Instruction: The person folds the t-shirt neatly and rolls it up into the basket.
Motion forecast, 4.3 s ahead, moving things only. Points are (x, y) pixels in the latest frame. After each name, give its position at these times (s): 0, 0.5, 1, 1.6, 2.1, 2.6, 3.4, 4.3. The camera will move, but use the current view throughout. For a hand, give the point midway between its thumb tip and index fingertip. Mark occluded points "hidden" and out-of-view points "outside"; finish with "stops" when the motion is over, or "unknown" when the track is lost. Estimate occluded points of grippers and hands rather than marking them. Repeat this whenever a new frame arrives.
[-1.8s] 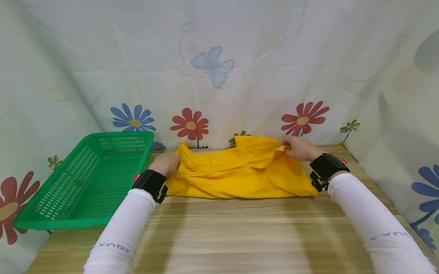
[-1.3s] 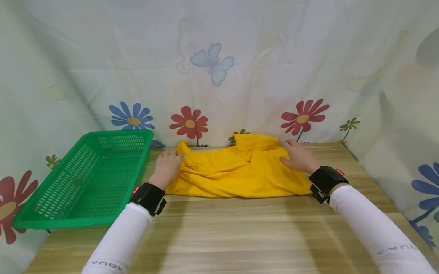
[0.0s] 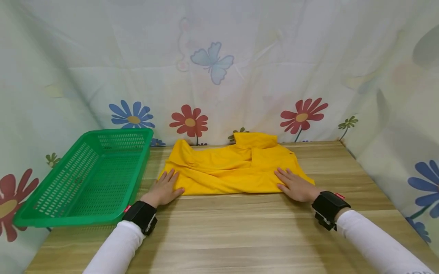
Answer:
yellow t-shirt: (235, 170) (234, 174) (233, 178) (233, 178) (233, 178) (237, 188) (239, 192) (238, 193)
left hand: (186, 179) (184, 187) (185, 193) (192, 186) (190, 187) (190, 196) (192, 185) (186, 161)
right hand: (278, 178) (285, 180) (287, 186) (279, 178) (282, 179) (288, 189) (288, 175) (272, 144)

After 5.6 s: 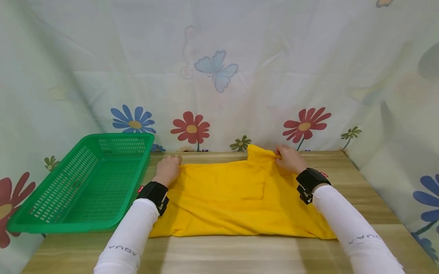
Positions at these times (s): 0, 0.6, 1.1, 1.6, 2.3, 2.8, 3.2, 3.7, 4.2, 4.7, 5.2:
left hand: (183, 164) (180, 177) (180, 179) (183, 181) (180, 188) (180, 189) (180, 189) (191, 189) (198, 200) (203, 192) (213, 197)
right hand: (278, 157) (286, 178) (284, 177) (270, 179) (272, 182) (296, 205) (298, 220) (285, 198) (283, 198) (283, 188) (280, 186)

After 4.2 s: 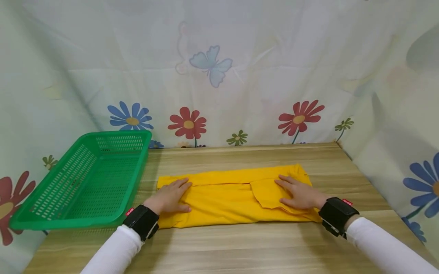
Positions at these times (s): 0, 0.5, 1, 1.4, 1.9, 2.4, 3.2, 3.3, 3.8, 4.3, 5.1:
yellow t-shirt: (236, 196) (237, 187) (237, 187) (238, 187) (238, 187) (237, 184) (235, 186) (234, 186) (234, 187) (235, 190) (230, 191)
left hand: (197, 194) (202, 186) (212, 191) (214, 194) (219, 195) (223, 195) (220, 194) (218, 193) (223, 200) (232, 203) (238, 200)
right hand: (279, 189) (279, 180) (276, 178) (274, 179) (272, 179) (263, 176) (261, 174) (265, 173) (277, 172) (271, 170) (254, 163)

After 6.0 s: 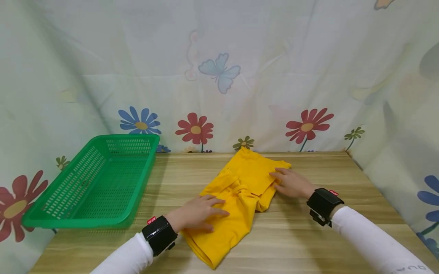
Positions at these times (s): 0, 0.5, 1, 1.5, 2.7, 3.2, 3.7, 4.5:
yellow t-shirt: (237, 199) (240, 200) (238, 198) (240, 198) (239, 196) (242, 191) stops
left hand: (226, 219) (236, 228) (241, 226) (246, 223) (236, 215) (241, 208) (239, 207) (236, 213)
right hand: (273, 179) (271, 179) (262, 174) (260, 172) (252, 200) (253, 193) (253, 186) (257, 218)

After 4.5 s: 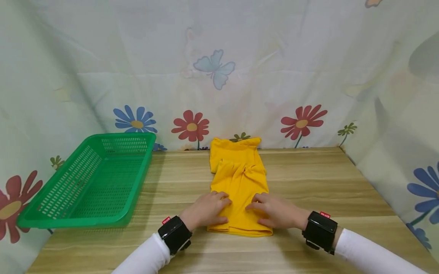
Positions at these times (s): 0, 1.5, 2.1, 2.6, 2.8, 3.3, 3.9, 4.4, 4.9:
left hand: (233, 210) (226, 225) (226, 211) (226, 189) (226, 186) (223, 175) (229, 211) (227, 206) (226, 213)
right hand: (253, 214) (260, 224) (263, 211) (256, 190) (256, 188) (259, 174) (258, 209) (259, 209) (261, 216)

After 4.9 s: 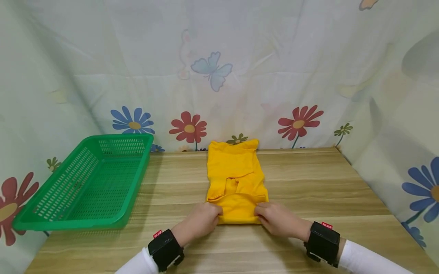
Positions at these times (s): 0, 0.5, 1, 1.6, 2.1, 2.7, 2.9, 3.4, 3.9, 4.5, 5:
left hand: (223, 214) (223, 207) (224, 211) (224, 216) (224, 214) (221, 208) (223, 207) (226, 212) (224, 209) (223, 199) (223, 202)
right hand: (258, 216) (257, 209) (258, 211) (257, 215) (256, 212) (253, 204) (254, 205) (256, 214) (255, 210) (254, 198) (254, 202)

